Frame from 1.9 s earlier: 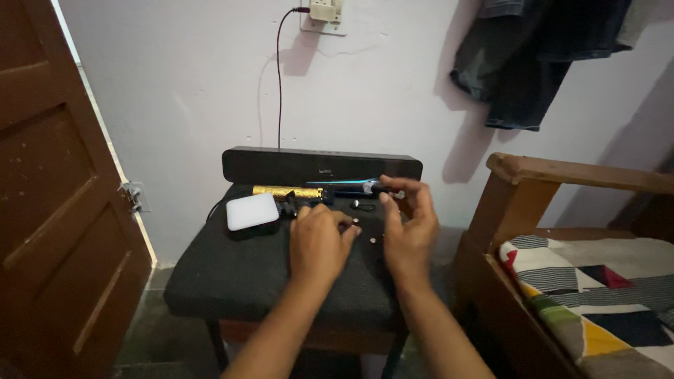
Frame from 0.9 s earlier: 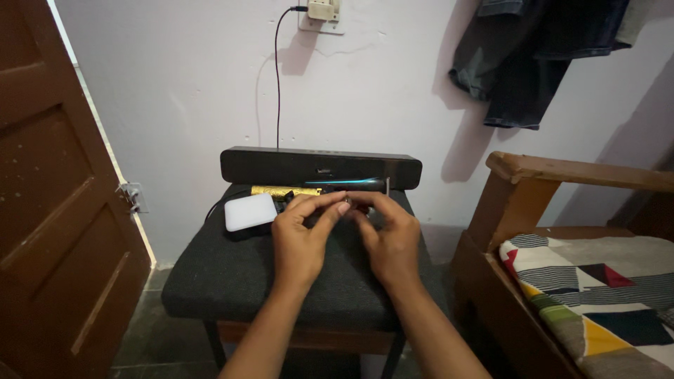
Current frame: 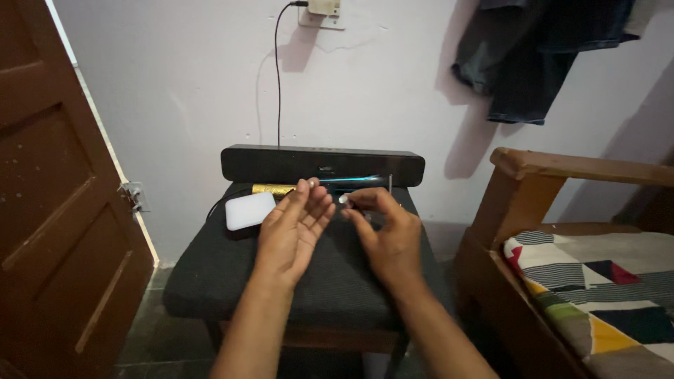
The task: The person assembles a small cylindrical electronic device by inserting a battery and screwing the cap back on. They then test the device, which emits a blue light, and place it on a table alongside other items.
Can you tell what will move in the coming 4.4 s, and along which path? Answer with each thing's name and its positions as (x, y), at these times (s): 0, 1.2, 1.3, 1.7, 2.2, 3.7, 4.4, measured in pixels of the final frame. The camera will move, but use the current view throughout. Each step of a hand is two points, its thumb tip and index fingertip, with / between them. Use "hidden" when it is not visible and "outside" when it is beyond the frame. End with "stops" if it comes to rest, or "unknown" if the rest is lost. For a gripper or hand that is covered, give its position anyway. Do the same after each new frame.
silver button battery: (343, 198) (355, 195) (356, 198) (354, 205) (366, 186) hidden hidden
left hand: (300, 187)/(314, 186) (323, 210)/(317, 172) (324, 210)/(320, 168) (331, 213)/(338, 190) (329, 216)/(330, 182) (353, 200)/(353, 193) (356, 206)/(354, 198)
right hand: (346, 211)/(352, 198) (357, 208)/(362, 195) (357, 210)/(362, 196) (356, 211)/(359, 198) (362, 203)/(373, 182) (357, 213)/(357, 198) (357, 215)/(358, 201)

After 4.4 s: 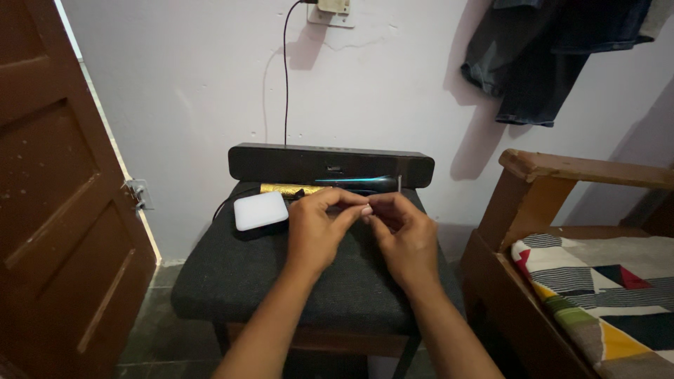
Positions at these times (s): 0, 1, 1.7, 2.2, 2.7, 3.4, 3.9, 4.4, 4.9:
small black cylindrical light: (368, 216) (409, 206) (392, 209) (373, 215) (378, 218) (375, 218) (389, 210) (373, 202) (335, 177)
left hand: (368, 207)/(366, 199) (387, 247)/(392, 230) (366, 204)/(348, 168) (360, 197)/(347, 165) (371, 204)/(366, 187) (348, 199)/(343, 173) (384, 223)/(388, 202) (373, 213)/(373, 199) (338, 188)/(339, 180)
right hand: (368, 216)/(369, 202) (409, 204)/(431, 179) (391, 207)/(399, 186) (371, 217)/(377, 200) (377, 216)/(382, 198) (380, 214)/(393, 203) (401, 202)/(409, 199) (404, 198)/(396, 192) (414, 204)/(405, 190)

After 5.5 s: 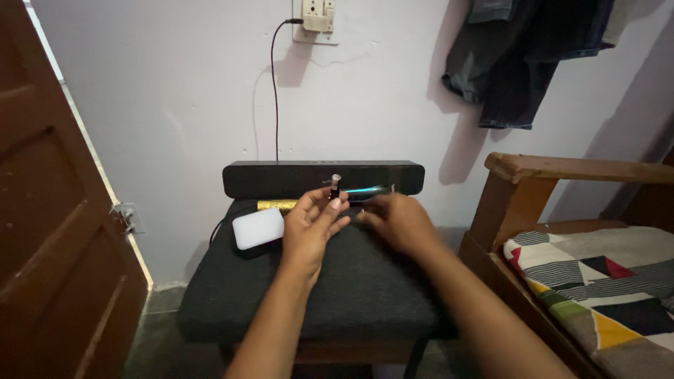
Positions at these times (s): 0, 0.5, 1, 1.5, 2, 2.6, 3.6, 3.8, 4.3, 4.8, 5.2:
small black cylindrical light: (335, 189) (350, 197) (364, 211) (366, 212) (359, 207) (359, 208) (357, 213) (360, 215) (349, 212) stops
left hand: (337, 199)/(338, 190) (349, 207)/(349, 197) (366, 221)/(366, 210) (368, 223)/(367, 210) (361, 217)/(363, 205) (363, 215)/(365, 201) (364, 217)/(366, 207) (368, 220)/(370, 207) (364, 213)/(364, 206) (363, 219)/(360, 204) (362, 223)/(363, 212)
right hand: (362, 219)/(370, 209) (394, 198)/(380, 194) (394, 195)/(382, 193) (395, 197)/(386, 195) (387, 203)/(384, 193) (391, 209)/(383, 198) (386, 208)/(383, 215) (386, 204)/(379, 217) (381, 214)/(377, 202) (381, 219)/(379, 206) (380, 221)/(376, 207)

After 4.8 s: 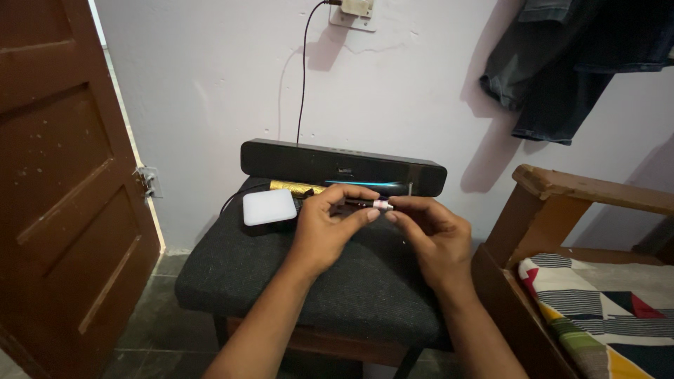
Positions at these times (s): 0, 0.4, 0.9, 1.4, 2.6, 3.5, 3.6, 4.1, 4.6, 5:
small black cylindrical light: (362, 204) (362, 208) (366, 205) (367, 210) (377, 209) (379, 208) (379, 211) (376, 212) stops
silver end cap with clip: (391, 207) (390, 211) (395, 210) (396, 211) (405, 211) stops
left hand: (375, 213)/(375, 197) (373, 217)/(376, 206) (370, 200)/(373, 194) (380, 218)/(385, 202) (374, 214)/(379, 204) (374, 201)/(373, 215) (376, 203)/(378, 203) (379, 211)/(377, 210) (379, 209)/(379, 212) (374, 206)/(378, 209)

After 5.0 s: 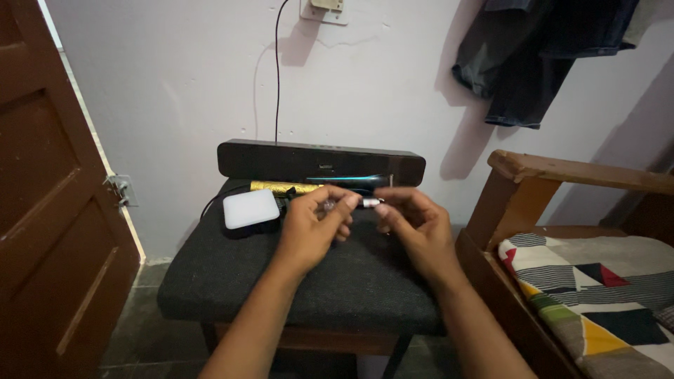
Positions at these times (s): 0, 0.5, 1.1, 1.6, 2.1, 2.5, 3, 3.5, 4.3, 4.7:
small black cylindrical light: (353, 203) (350, 205) (366, 202) (364, 203) (367, 200) (361, 196) (355, 201) stops
silver end cap with clip: (381, 202) (380, 204) (390, 214) (388, 220) (386, 207) (385, 208) (384, 208) (380, 205) stops
left hand: (353, 200)/(358, 203) (357, 199)/(357, 204) (340, 193)/(359, 183) (345, 194)/(357, 171) (355, 206)/(366, 183) (351, 197)/(361, 181) (346, 202)/(348, 187) (342, 186)/(349, 202) (357, 202)/(356, 217) (362, 215)/(364, 204)
right hand: (381, 211)/(379, 198) (375, 214)/(378, 190) (377, 218)/(376, 198) (369, 222)/(370, 197) (376, 212)/(382, 183) (379, 214)/(374, 189) (374, 217)/(384, 190) (385, 212)/(382, 198) stops

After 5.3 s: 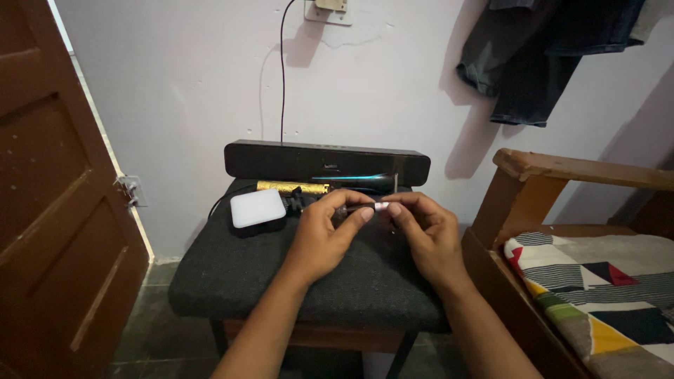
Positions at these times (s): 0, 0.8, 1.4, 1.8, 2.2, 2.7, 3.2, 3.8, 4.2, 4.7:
small black cylindrical light: (360, 208) (359, 207) (350, 199) (343, 195) (342, 194) (336, 195) (338, 196) (344, 198) (340, 197) (344, 202)
silver end cap with clip: (388, 206) (383, 205) (377, 215) (373, 221) (369, 227) stops
silver button battery: hidden hidden hidden hidden (374, 215) (367, 213) (360, 211) (367, 198) (370, 198) (366, 194)
left hand: (371, 210)/(374, 203) (351, 188)/(351, 223) (358, 197)/(360, 200) (352, 195)/(350, 189) (348, 196)/(348, 190) (345, 200)/(331, 180) (341, 201)/(332, 174) (348, 208)/(348, 185) (350, 205)/(348, 190) (348, 212)/(355, 191)
right hand: (393, 207)/(385, 202) (388, 213)/(381, 204) (367, 236)/(361, 226) (373, 231)/(369, 219) (379, 216)/(371, 208) (380, 203)/(364, 193) (370, 213)/(351, 201) (375, 202)/(363, 190) (379, 201)/(367, 188) (379, 193)/(368, 178)

